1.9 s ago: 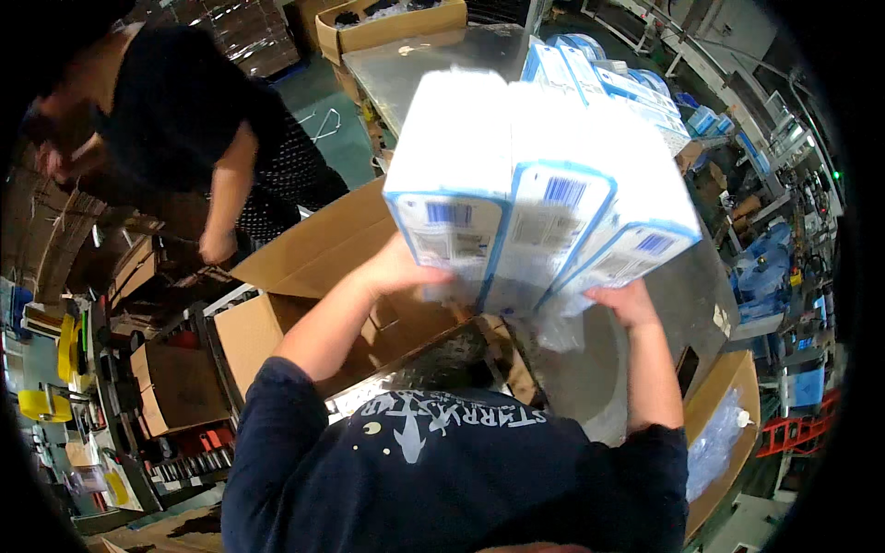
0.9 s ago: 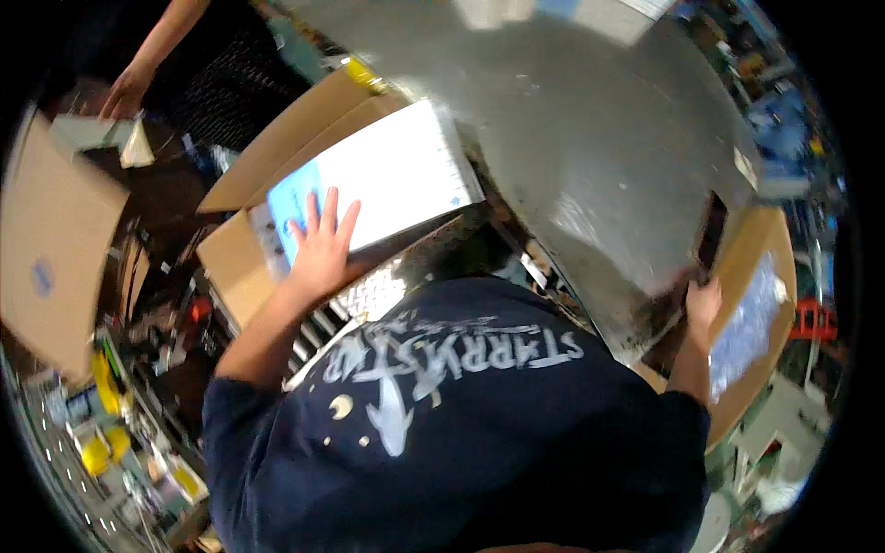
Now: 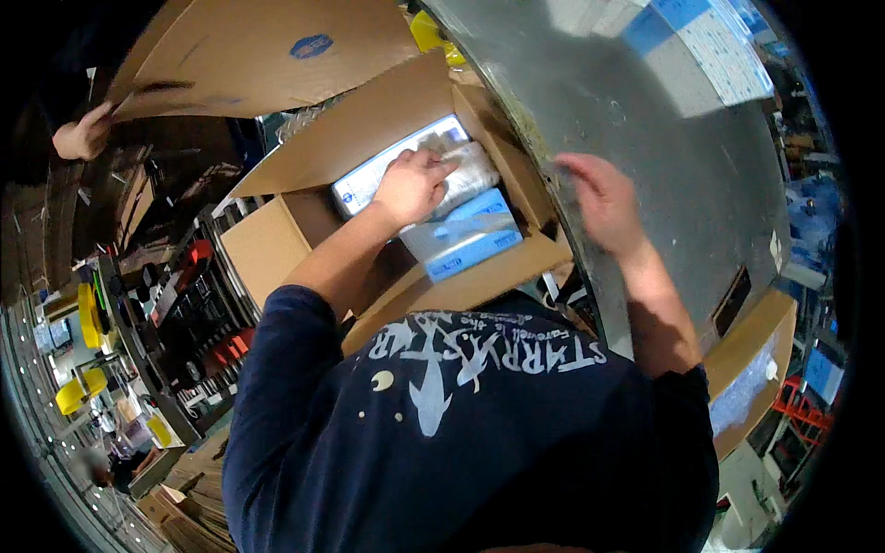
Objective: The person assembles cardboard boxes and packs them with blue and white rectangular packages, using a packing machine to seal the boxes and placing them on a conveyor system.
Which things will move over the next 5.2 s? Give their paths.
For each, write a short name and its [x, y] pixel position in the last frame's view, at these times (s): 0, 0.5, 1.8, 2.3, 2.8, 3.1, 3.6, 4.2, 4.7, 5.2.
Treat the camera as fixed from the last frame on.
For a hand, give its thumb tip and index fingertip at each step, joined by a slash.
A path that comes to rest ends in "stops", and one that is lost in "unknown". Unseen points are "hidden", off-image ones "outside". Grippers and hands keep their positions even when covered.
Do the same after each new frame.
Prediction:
bunch of three blue and white packages: [719, 48] [719, 48] [719, 48] [719, 48] [689, 18] [680, 29] [644, 37] [670, 108] [370, 237] [296, 328]
brown cardboard box: [394, 221] [394, 221] [394, 221] [394, 221] [394, 221] [394, 221] [394, 221] [394, 221] [394, 221] [368, 235]
left hand: [442, 190]/[448, 166] [506, 157]/[501, 145] [429, 269]/[455, 233] [458, 176]/[468, 155] [429, 176]/[428, 175] [420, 169]/[415, 161] [583, 70]/[567, 39] [593, 135]/[584, 45] [347, 183]/[331, 151] [281, 290]/[280, 282]
right hand: [580, 178]/[563, 158] [535, 185]/[523, 172] [454, 147]/[439, 144] [480, 142]/[470, 144] [705, 56]/[718, 43] [692, 31]/[706, 12] [697, 31]/[701, 2] [731, 186]/[706, 169] [592, 198]/[582, 157] [515, 207]/[513, 182]

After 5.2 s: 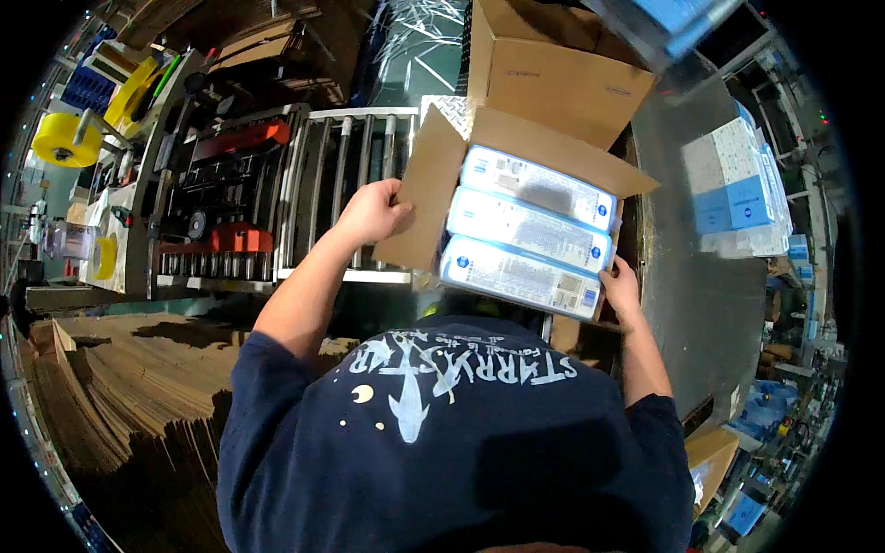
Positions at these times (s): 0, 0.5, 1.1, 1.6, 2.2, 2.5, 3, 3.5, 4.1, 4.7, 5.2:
brown cardboard box: [505, 221] [494, 232] [474, 219] [416, 193] [250, 155] [224, 167] [224, 167] [224, 167] hidden hidden hidden
brown cardboard box: hidden hidden hidden hidden hidden hidden [78, 473] [112, 520] [101, 530] [512, 302] [514, 163]
left hand: [411, 206]/[405, 201] [406, 319]/[410, 279] [396, 232]/[381, 203] [396, 152]/[403, 142] [258, 157]/[252, 139] [280, 180]/[262, 157] [284, 278]/[277, 263] [69, 420]/[52, 404] unknown
right hand: [600, 274]/[604, 257] [603, 245]/[587, 233] [549, 206]/[554, 188] [492, 248]/[505, 238] [337, 132]/[352, 118] [325, 166]/[332, 164] [466, 279]/[465, 276] [493, 302]/[490, 295] [485, 351]/[477, 339] [648, 273]/[661, 255] [592, 209]/[577, 191]

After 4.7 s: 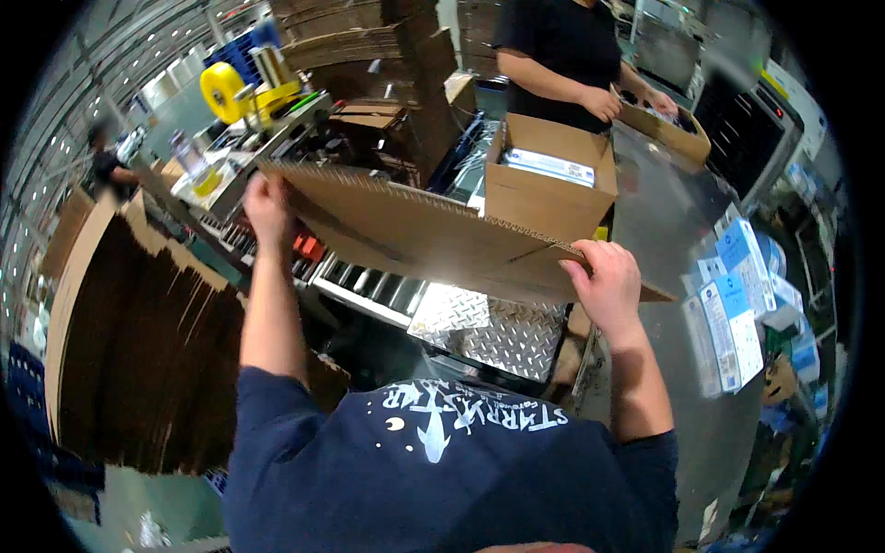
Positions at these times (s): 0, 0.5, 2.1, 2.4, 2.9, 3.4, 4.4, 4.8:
brown cardboard box: [449, 235] [494, 197] [511, 238] [552, 295] [543, 287] [512, 248] [493, 253] [524, 305]
left hand: [275, 174]/[281, 183] [417, 146]/[401, 151] [448, 236]/[449, 193] [451, 276]/[451, 294] [439, 317]/[438, 333] [364, 238]/[370, 240] [398, 211]/[395, 209] [463, 281]/[466, 265]
right hand: [569, 265]/[576, 247] [559, 257]/[548, 241] [542, 222]/[555, 214] [640, 291]/[651, 281] [625, 266]/[636, 257] [594, 285]/[592, 279] [542, 332]/[569, 307] [724, 351]/[737, 349]

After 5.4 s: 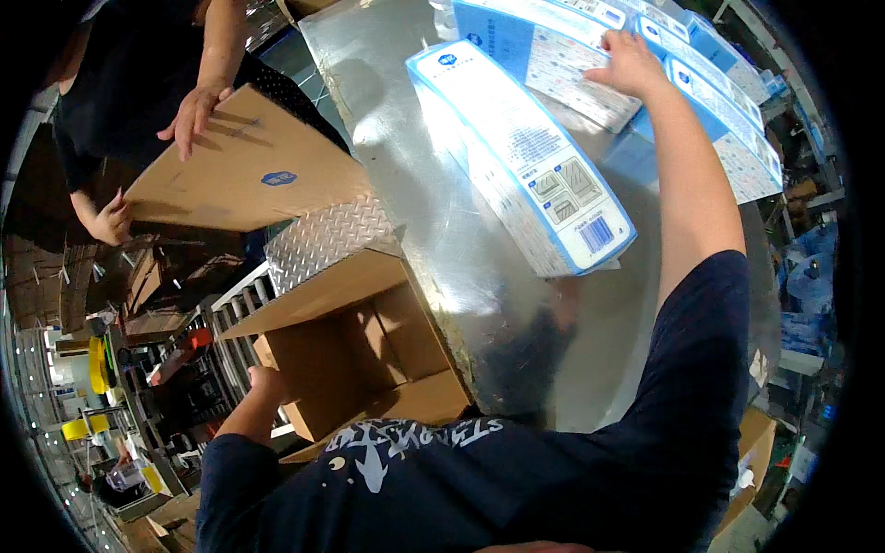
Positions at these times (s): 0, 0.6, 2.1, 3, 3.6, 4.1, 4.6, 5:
brown cardboard box: [353, 353] [352, 352] [335, 356] stops
bunch of three blue and white packages: [567, 131] [596, 145] [430, 398] [361, 372] [381, 379] stops
bunch of three blue and white packages: hidden hidden hidden [651, 116] [649, 108] [602, 137] [562, 257] [279, 428]
left hand: [299, 397]/[281, 383] [297, 403]/[283, 388] [349, 429]/[350, 361] [369, 395]/[360, 357] [367, 363]/[367, 351] [574, 179]/[549, 138] [475, 287]/[483, 247] [123, 445]/[123, 365]
right hand: [595, 62]/[607, 49] [696, 120]/[716, 100] [549, 437]/[585, 385] [690, 256]/[700, 229] [721, 121]/[742, 115] [656, 162]/[671, 133] [661, 257]/[628, 250] [444, 499]/[423, 448]

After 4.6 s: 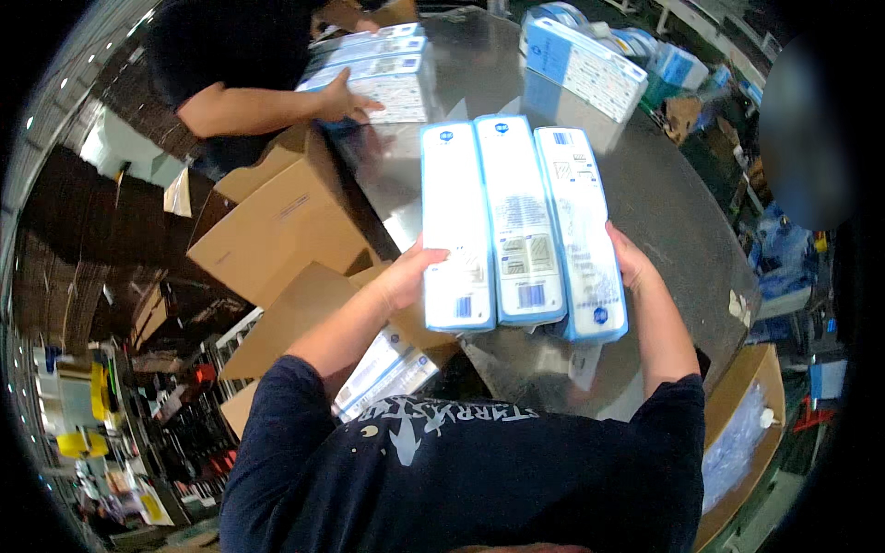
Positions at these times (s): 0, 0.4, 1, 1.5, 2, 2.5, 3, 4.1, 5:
brown cardboard box: [339, 353] [339, 353] [339, 353] [339, 353] [339, 353] [339, 353] [339, 353] [298, 390] [196, 404]
bunch of three blue and white packages: [519, 228] [296, 338] [347, 383] [339, 377] [334, 382] [334, 382] [334, 382] [334, 382] hidden
small clear plastic piece: hidden hidden hidden hidden [678, 380] [577, 346] hidden hidden hidden
left hand: [451, 249]/[456, 230] [139, 359]/[162, 289] [305, 434]/[308, 388] [361, 369]/[362, 337] [444, 391]/[457, 354] [319, 379]/[319, 386] [293, 376]/[278, 361] [302, 421]/[266, 401] [189, 397]/[178, 389]
right hand: [599, 214]/[577, 223] [443, 422]/[419, 371] [690, 364]/[697, 350] [654, 454]/[655, 454] [690, 388]/[688, 384] [583, 347]/[579, 327] [531, 347]/[535, 323] [278, 321]/[264, 307] [213, 362]/[215, 345]

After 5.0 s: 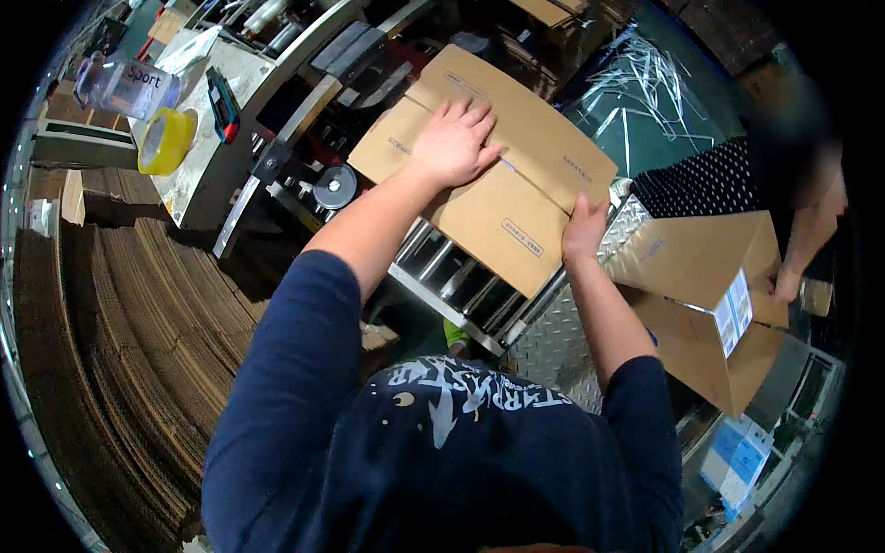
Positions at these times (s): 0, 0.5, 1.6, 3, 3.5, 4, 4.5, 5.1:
brown cardboard box: [484, 166] [423, 129] hidden hidden hidden hidden hidden hidden
flattened cardboard box: hidden hidden hidden hidden hidden outside [118, 550] [87, 517]
left hand: [495, 149]/[487, 111] [459, 175]/[455, 127] unknown
right hand: [579, 194]/[594, 183] [502, 208]/[512, 183] unknown

